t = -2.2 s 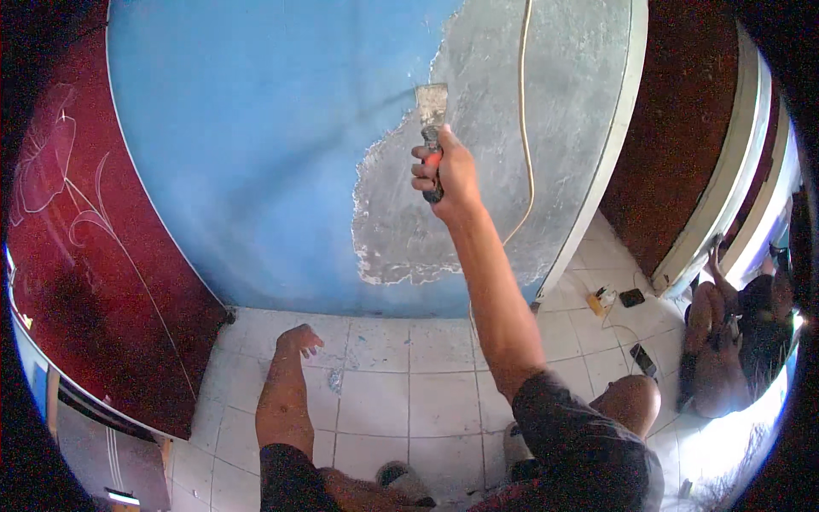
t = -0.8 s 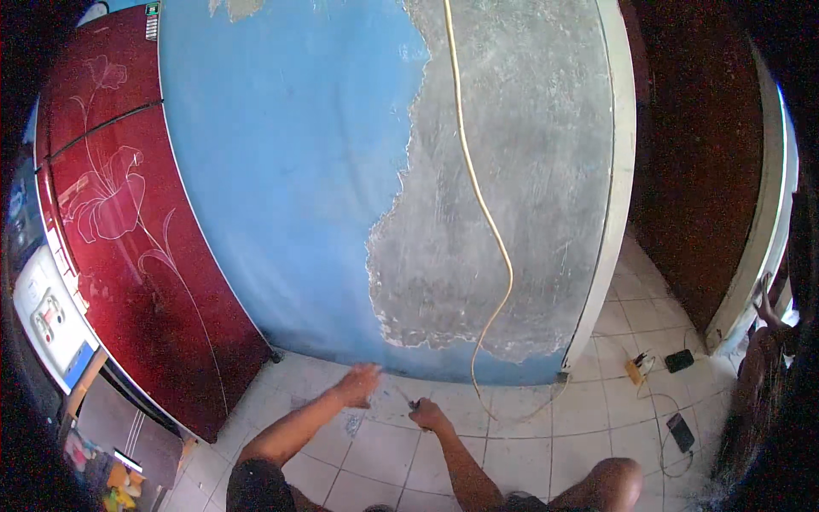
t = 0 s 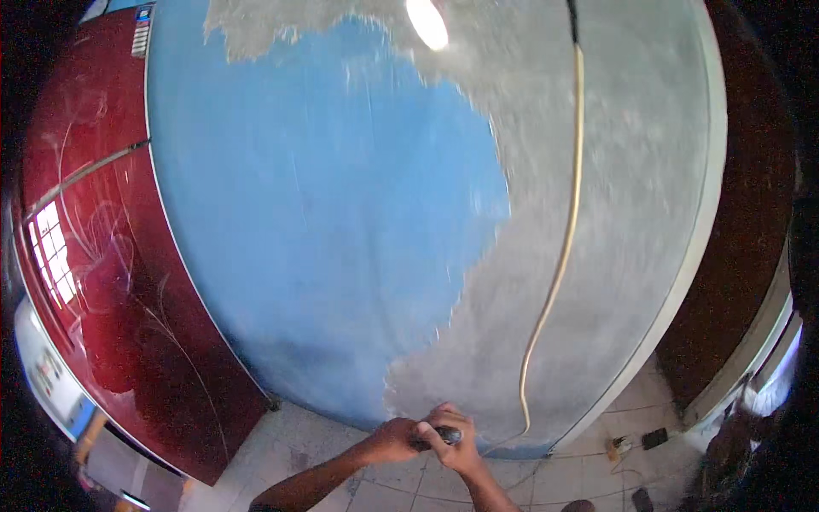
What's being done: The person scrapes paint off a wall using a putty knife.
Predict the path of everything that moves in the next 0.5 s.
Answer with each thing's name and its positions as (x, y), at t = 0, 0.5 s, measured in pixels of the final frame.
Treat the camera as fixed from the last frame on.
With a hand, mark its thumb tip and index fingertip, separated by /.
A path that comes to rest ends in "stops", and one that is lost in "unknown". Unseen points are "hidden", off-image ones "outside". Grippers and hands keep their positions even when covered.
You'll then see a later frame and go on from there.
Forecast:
putty knife with black and orange handle: (438, 435) (438, 3)
left hand: (425, 451)/(422, 436) outside
right hand: (422, 426)/(425, 429) outside

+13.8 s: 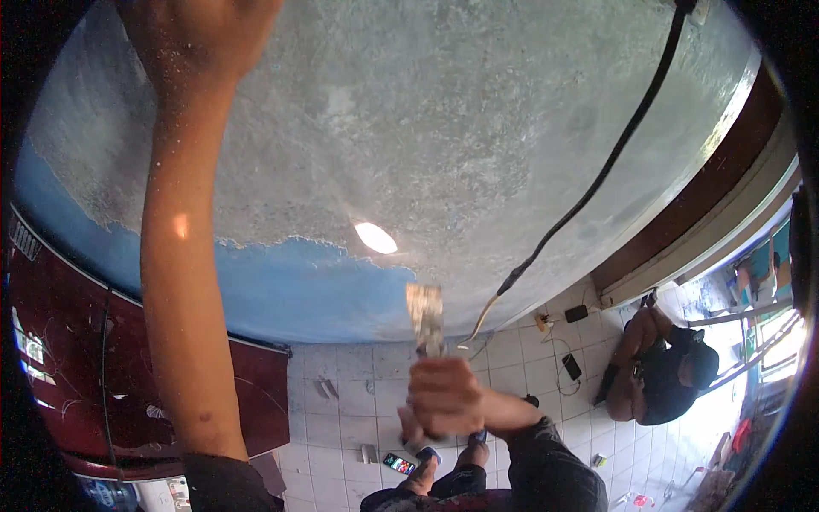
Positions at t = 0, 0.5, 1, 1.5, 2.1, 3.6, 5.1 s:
putty knife with black and orange handle: (429, 343) (422, 342) (421, 334) (418, 337) (418, 317) (417, 317) (426, 321)
right hand: (405, 378)/(429, 388) (394, 393)/(412, 399) (388, 369)/(410, 375) (396, 368)/(419, 382) (394, 365)/(409, 384) (379, 380)/(389, 388) (399, 374)/(404, 365)

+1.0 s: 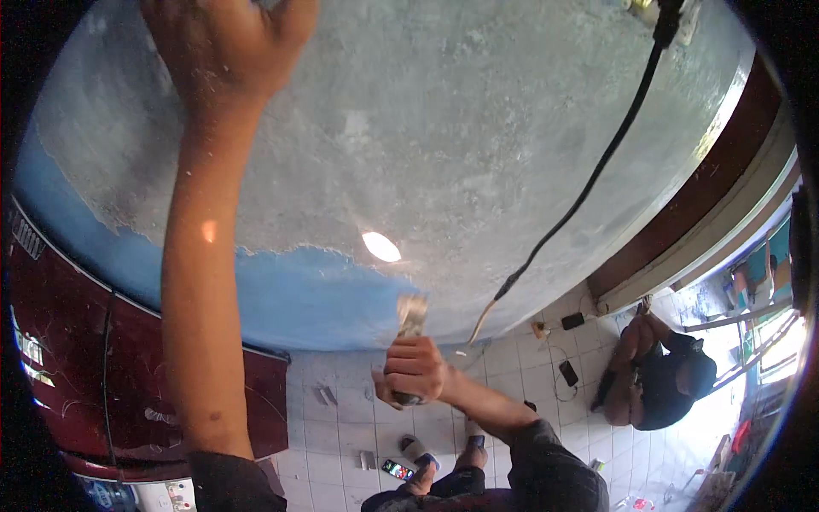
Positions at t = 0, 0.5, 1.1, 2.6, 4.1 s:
right hand: (380, 373)/(400, 378) (387, 373)/(410, 385) (385, 370)/(400, 387) (371, 384)/(381, 390) (390, 379)/(394, 370)

